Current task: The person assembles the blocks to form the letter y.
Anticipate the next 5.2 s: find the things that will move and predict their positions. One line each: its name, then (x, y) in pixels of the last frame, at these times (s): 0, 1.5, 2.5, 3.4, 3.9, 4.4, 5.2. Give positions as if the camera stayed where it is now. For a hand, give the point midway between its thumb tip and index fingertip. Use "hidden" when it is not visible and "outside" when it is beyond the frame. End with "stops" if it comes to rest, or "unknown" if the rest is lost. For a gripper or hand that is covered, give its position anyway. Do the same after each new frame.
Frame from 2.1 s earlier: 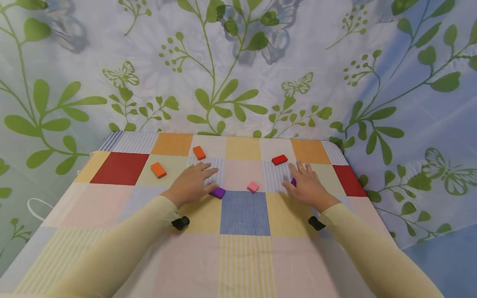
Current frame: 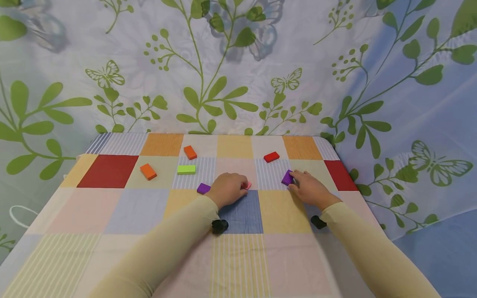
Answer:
small pink square block: (247, 185) (237, 174) (232, 175) stops
purple rectangular block: (287, 178) (287, 177) (287, 178) (286, 177) (281, 175) (267, 170) (248, 165)
left hand: (250, 191) (239, 179) (233, 182) stops
right hand: (294, 180) (294, 180) (294, 180) (293, 179) (287, 177) (273, 171) (253, 166)

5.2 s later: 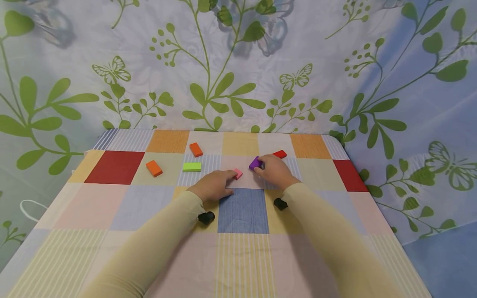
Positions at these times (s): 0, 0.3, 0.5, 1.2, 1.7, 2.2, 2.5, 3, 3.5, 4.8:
purple rectangular block: (255, 164) (250, 165) (249, 165) (245, 167) stops
right hand: (260, 165) (255, 166) (254, 167) (251, 168) stops

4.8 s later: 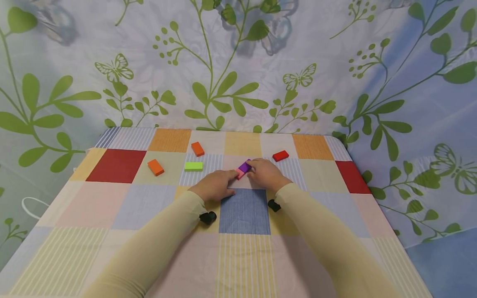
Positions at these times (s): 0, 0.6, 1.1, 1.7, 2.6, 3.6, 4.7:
right hand: (251, 168) (251, 168) (261, 163) (280, 160) (283, 160) (283, 160) (278, 159)

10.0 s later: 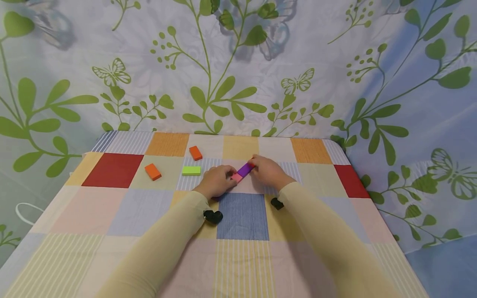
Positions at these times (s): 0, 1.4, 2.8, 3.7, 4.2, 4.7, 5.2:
left hand: (240, 178) (239, 176) (202, 174) (212, 190) (218, 194) (222, 195) (220, 191)
right hand: (254, 167) (248, 179) stops

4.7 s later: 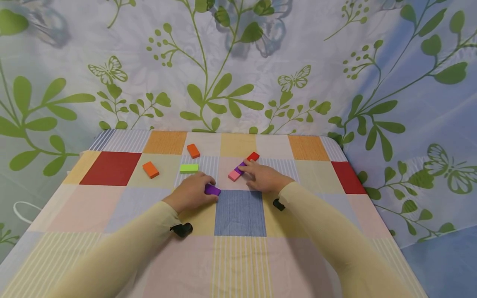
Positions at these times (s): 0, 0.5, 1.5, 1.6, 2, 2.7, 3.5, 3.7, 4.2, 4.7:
purple rectangular block: (212, 190) (213, 189) (217, 172) (218, 170) (220, 167) (222, 167) stops
left hand: (219, 193) (217, 189) (221, 172) (222, 170) (224, 167) (226, 167) stops

